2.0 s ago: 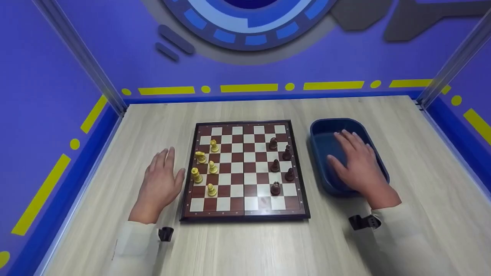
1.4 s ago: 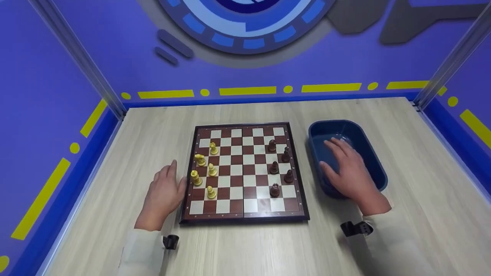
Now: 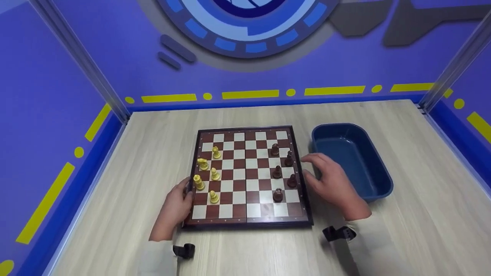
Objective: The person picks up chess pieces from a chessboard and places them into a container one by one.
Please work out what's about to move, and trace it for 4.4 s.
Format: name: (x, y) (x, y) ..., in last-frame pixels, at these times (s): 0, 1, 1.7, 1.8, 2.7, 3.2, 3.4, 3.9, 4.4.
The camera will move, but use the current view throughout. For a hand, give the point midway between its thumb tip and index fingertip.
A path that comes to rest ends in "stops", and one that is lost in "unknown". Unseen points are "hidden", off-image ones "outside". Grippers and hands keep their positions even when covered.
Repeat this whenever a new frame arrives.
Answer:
dark brown chess pawn: (292, 181) (292, 182) (292, 181) (291, 181) (309, 168) (321, 164) (323, 163) (328, 163) (330, 166)
right hand: (304, 169) (293, 179) (294, 177) (295, 175) (313, 165) (325, 159) (327, 159) (332, 159) (333, 161)

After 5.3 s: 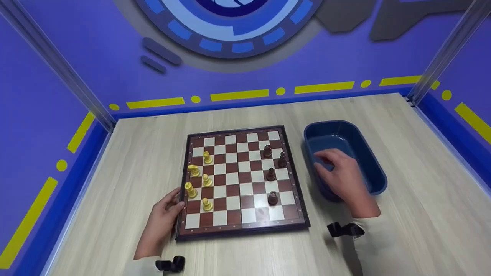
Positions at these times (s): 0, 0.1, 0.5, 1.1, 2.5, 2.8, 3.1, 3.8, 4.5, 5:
right hand: (317, 163) (315, 164) (304, 169) (289, 179) (273, 196) (272, 198) (272, 199) (272, 199) (272, 197) (273, 195)

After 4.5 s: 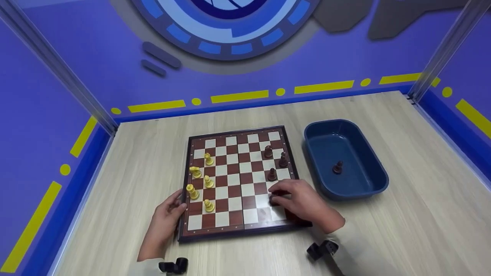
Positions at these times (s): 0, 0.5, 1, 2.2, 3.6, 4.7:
tall dark brown chess piece: (274, 199) (275, 197) (278, 195) (291, 182) (314, 169) (329, 163)
right hand: (273, 197) (275, 195) (278, 192) (291, 181) (315, 165) (330, 159)

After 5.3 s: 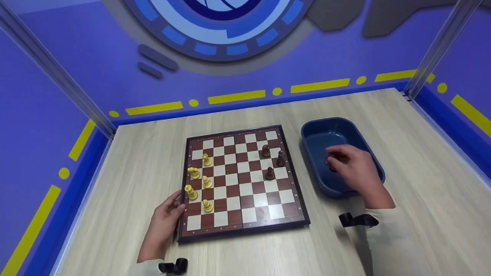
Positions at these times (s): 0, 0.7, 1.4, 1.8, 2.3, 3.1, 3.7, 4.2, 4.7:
tall dark brown chess piece: (328, 161) hidden hidden hidden hidden hidden (328, 182) stops
right hand: (329, 157) (332, 157) (325, 158) (314, 154) (304, 149) (286, 159) (270, 168) (271, 172) (270, 173)

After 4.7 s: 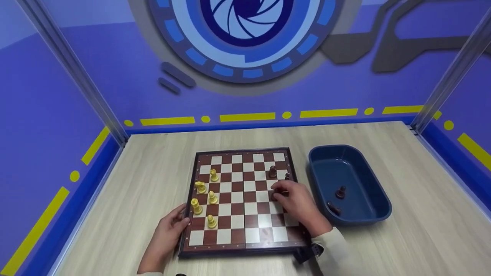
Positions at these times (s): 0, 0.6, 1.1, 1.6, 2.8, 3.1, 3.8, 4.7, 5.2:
dark brown chess pawn: (275, 195) (278, 191) (280, 188) (287, 183) (320, 172) (323, 171) (327, 173) (336, 200) (336, 200)
right hand: (276, 194) (281, 188) (283, 187) (291, 181) (323, 167) (326, 166) (329, 168) (331, 171) (327, 170)

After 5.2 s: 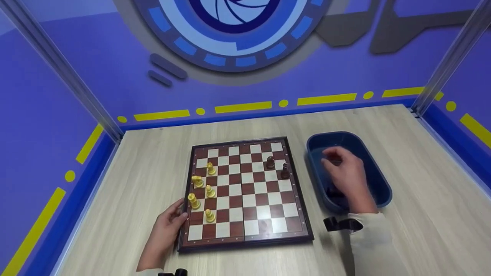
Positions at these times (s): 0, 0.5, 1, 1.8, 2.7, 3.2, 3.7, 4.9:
right hand: (325, 159) (318, 159) (308, 161) (295, 166) (286, 169) (288, 171) (288, 170) (291, 165)

